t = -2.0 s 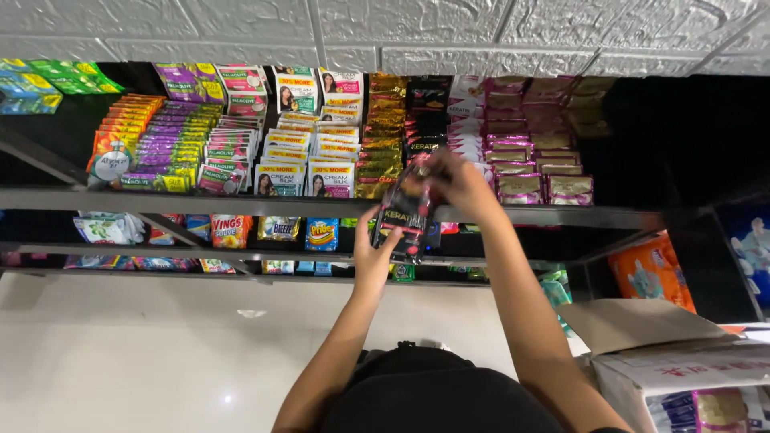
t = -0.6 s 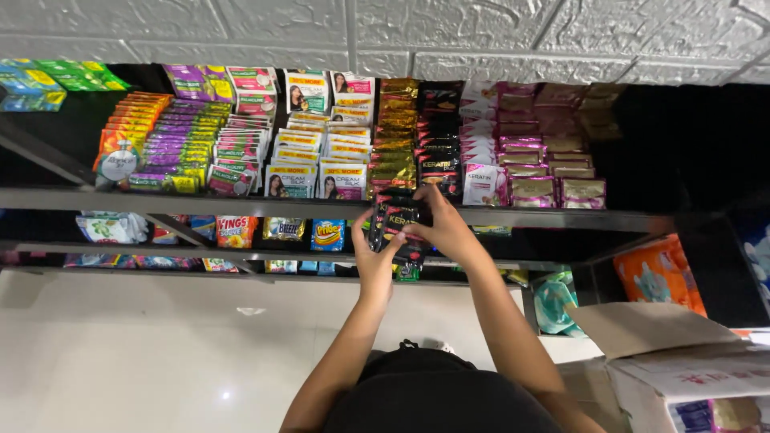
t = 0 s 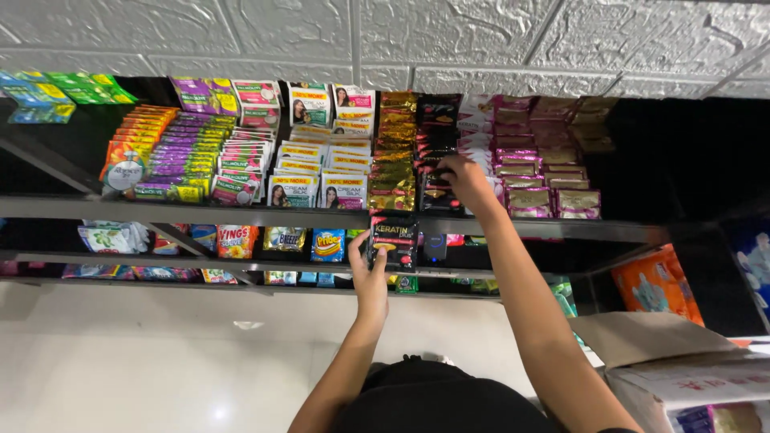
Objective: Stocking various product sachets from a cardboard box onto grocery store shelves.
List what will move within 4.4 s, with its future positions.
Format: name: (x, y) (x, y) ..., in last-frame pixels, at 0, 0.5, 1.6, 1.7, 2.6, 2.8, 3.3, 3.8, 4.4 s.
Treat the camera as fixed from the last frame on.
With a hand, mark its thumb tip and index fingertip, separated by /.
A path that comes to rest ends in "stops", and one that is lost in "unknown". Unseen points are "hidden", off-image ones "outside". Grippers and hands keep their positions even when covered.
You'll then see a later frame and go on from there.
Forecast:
bunch of black Keratin sachets: (392, 242) (389, 239) (380, 230) (382, 228) (434, 193) (435, 193) hidden hidden hidden
left hand: (384, 248)/(369, 233) (379, 247)/(364, 232) (377, 244)/(361, 228) (378, 244)/(362, 228) (406, 229)/(397, 209) (405, 228)/(397, 210) (477, 312)/(483, 292) outside outside
right hand: (446, 175)/(444, 165) (431, 197)/(428, 190) (443, 190)/(444, 179) (431, 194)/(432, 189) (445, 192)/(452, 177) (429, 201)/(436, 203) (503, 339)/(501, 331) outside outside

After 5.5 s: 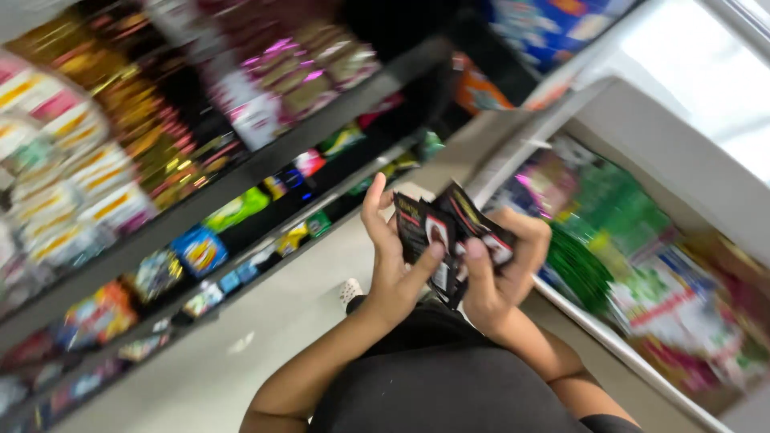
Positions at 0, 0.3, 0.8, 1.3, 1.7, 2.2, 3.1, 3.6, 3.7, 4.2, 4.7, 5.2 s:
second bunch of black Keratin sachets: (448, 241) (290, 252) (219, 287) (220, 283) (222, 281) (196, 259) (218, 272) (211, 250) (212, 239) (187, 241) (201, 242) (156, 199)
black Keratin sachet: hidden hidden (201, 233) (195, 145) (218, 142) (195, 159) hidden hidden hidden hidden hidden hidden
black Keratin sachet: hidden hidden hidden hidden hidden hidden hidden hidden hidden (192, 131) (224, 140) hidden
left hand: (447, 251)/(388, 182) (260, 228)/(288, 195) (189, 247)/(243, 228) (179, 260)/(226, 231) (178, 259)/(224, 226) (149, 257)/(187, 218) (168, 278)/(199, 246) (185, 255)/(207, 221) (190, 252)/(212, 220) (186, 238)/(183, 221) (192, 244)/(192, 232) (147, 204)/(146, 196)
right hand: (478, 241)/(500, 220) (286, 236)/(271, 204) (211, 199)/(205, 199) (197, 147)/(182, 133) (222, 156)/(226, 158) (225, 304)/(153, 264) (198, 172)/(202, 165) (191, 169)/(203, 168) (194, 168)/(209, 168) (202, 131)/(204, 113) (219, 157)/(227, 152) (207, 149)/(209, 153)

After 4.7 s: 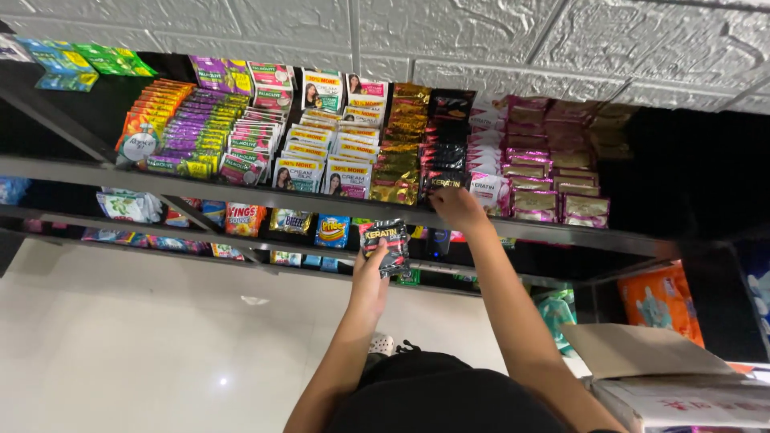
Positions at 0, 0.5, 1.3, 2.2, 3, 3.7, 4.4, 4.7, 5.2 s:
second bunch of black Keratin sachets: (385, 244) (393, 199) (442, 185) (442, 179) hidden hidden hidden hidden hidden
left hand: (382, 243)/(383, 232) (389, 199)/(387, 191) (427, 185)/(421, 166) (426, 200)/(432, 176) outside outside outside outside outside
right hand: (433, 196)/(438, 196) (436, 187)/(431, 190) (466, 183)/(480, 167) (440, 210)/(439, 199) outside outside outside outside outside

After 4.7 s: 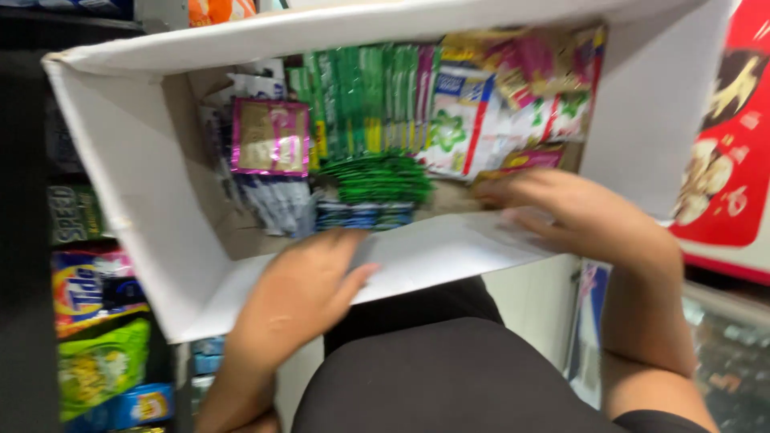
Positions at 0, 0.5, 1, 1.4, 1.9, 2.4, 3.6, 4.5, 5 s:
bunch of pink and gold Pantene sachets: (539, 63) (539, 63) (532, 64) (535, 91) (533, 193) hidden (587, 101) (579, 220) (338, 360)
left hand: (371, 267)/(359, 236) (497, 193)/(475, 153) (542, 111)/(565, 73) (572, 119)/(578, 97) (527, 190)/(532, 162) (544, 129)/(547, 97) (559, 110)/(572, 95) (562, 242)/(577, 255) (356, 421)/(302, 360)
right hand: (510, 222)/(497, 196) (650, 87)/(641, 80) (635, 88)/(638, 80) (640, 85)/(643, 80) (656, 74)/(651, 73) (638, 87)/(638, 65) (634, 81)/(637, 55) (600, 209)/(546, 149) (345, 367)/(332, 350)

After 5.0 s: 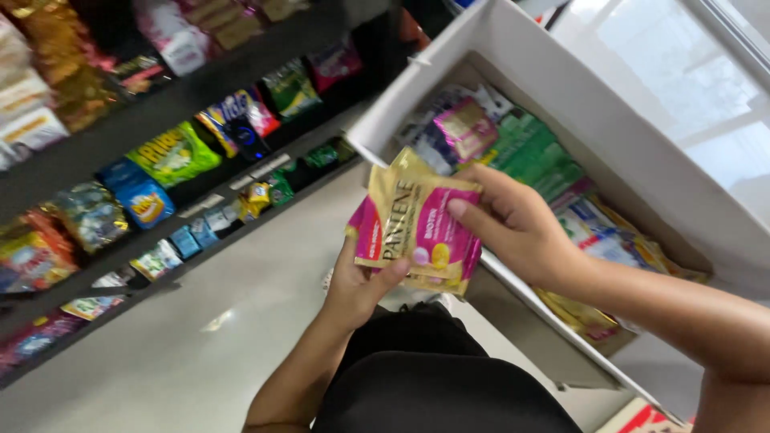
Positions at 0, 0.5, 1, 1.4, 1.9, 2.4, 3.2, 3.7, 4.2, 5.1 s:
bunch of pink and gold Pantene sachets: (419, 229) (197, 181) (172, 167) (223, 84) (255, 38) (220, 19) (214, 3) outside outside outside
left hand: (397, 264)/(390, 213) (193, 190)/(194, 169) (163, 172)/(155, 162) (192, 92)/(202, 82) (256, 46)/(238, 28) (228, 27)/(210, 15) (219, 12)/outside (231, 13)/(217, 4) outside outside
right hand: (453, 211)/(447, 203) (203, 161)/(210, 140) (206, 156)/(191, 117) (246, 67)/(231, 51) (276, 5)/outside outside outside outside outside outside

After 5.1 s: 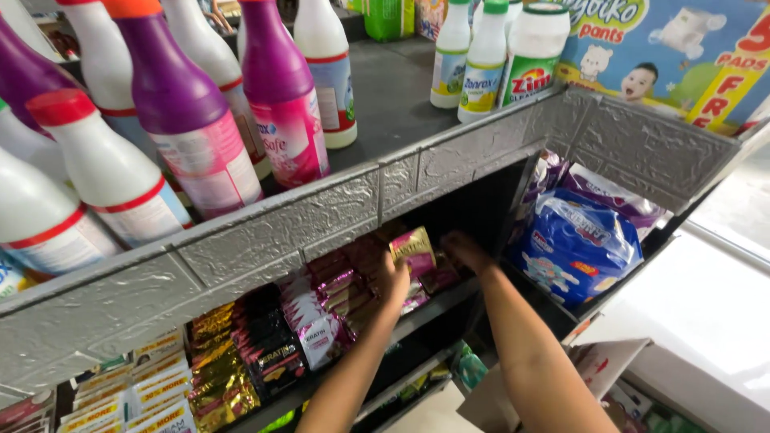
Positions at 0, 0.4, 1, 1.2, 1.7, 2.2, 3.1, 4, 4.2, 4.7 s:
bunch of pink and gold Pantene sachets: (413, 253) (444, 250) (437, 269) (440, 273) (435, 277) hidden hidden hidden hidden hidden
left hand: (406, 256)/(399, 253) (427, 257)/(420, 245) (406, 269)/(406, 259) (409, 270)/(412, 268) (408, 269)/(411, 266) (429, 282)/(426, 266) outside outside outside outside
right hand: (442, 243)/(445, 252) (453, 243)/(448, 235) (450, 259)/(451, 252) (451, 263)/(448, 256) (437, 270)/(434, 252) (444, 264)/(449, 247) outside outside outside outside

